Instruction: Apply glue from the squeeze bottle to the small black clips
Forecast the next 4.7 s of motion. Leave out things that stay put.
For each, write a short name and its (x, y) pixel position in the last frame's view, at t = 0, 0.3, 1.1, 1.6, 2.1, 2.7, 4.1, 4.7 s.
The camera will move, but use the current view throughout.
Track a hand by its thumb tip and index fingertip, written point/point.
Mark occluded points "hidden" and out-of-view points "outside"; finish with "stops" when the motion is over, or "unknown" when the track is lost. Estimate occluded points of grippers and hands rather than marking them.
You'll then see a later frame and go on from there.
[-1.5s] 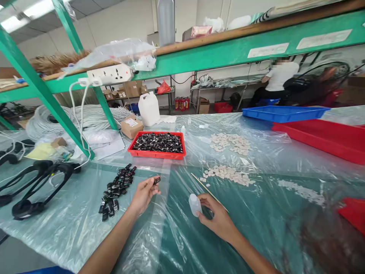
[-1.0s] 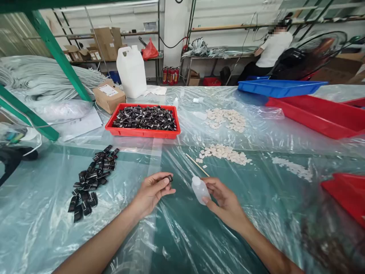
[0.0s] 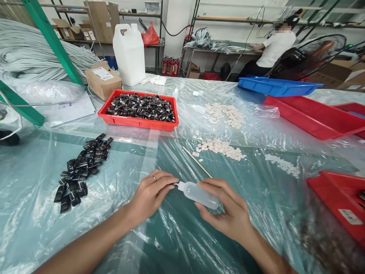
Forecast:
translucent squeeze glue bottle: (198, 195) (200, 195) (204, 198) (203, 199) (210, 189) (203, 194) (202, 202) (196, 180)
small black clip: (175, 184) (175, 185) (177, 188) (176, 189) (168, 186) (173, 189) stops
left hand: (173, 185)/(181, 181) (174, 187)/(180, 182) (175, 189)/(183, 185) (176, 190)/(182, 185) (171, 189)/(176, 187) (178, 193)/(180, 189) (179, 194)/(179, 192) (179, 196)/(176, 191)
right hand: (199, 198)/(195, 185) (200, 199)/(198, 187) (206, 201)/(201, 185) (205, 204)/(202, 188) (206, 193)/(207, 182) (200, 199)/(200, 187) (202, 208)/(195, 191) (192, 186)/(193, 174)

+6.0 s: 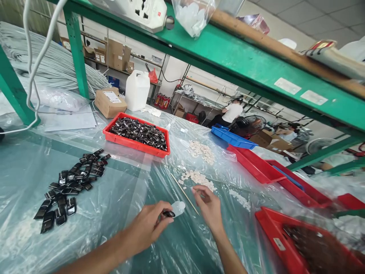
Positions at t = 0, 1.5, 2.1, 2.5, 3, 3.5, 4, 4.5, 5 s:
small black clip: (168, 215) (178, 215) (178, 215) (179, 215) (180, 220) (180, 223) (180, 224) (180, 229) (182, 232)
small white plastic piece: hidden hidden hidden (199, 205) (177, 224) (178, 227) (179, 230) (180, 235) (181, 239)
left hand: (171, 219)/(171, 215) (171, 218)/(171, 215) (172, 223)/(171, 220) (174, 225)/(176, 223) (175, 229)/(177, 230) (174, 230)/(177, 235) (174, 233)/(178, 238) (174, 240)/(176, 246) (173, 245)/(178, 249)

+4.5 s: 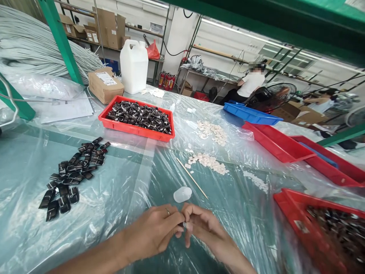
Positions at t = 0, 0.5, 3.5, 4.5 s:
translucent squeeze glue bottle: (182, 194) (182, 194) (187, 202) (190, 216)
small black clip: (181, 225) (185, 228) (100, 169) (100, 169)
right hand: (183, 230)/(185, 228) (181, 238)/(188, 232) (185, 206)/(184, 200) (192, 221)/(186, 206)

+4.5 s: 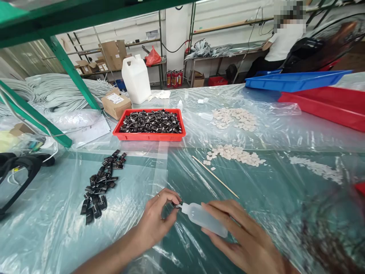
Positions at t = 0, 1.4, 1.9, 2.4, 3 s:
translucent squeeze glue bottle: (205, 218) (213, 229) (229, 214) (219, 216) (215, 220)
left hand: (176, 206)/(178, 204) (179, 211)/(184, 210) (179, 215)/(178, 210) (175, 210)/(183, 210) (181, 215)/(184, 207)
right hand: (212, 224)/(199, 207) (223, 245)/(207, 220) (229, 218)/(225, 204) (221, 219)/(217, 207) (221, 223)/(211, 212)

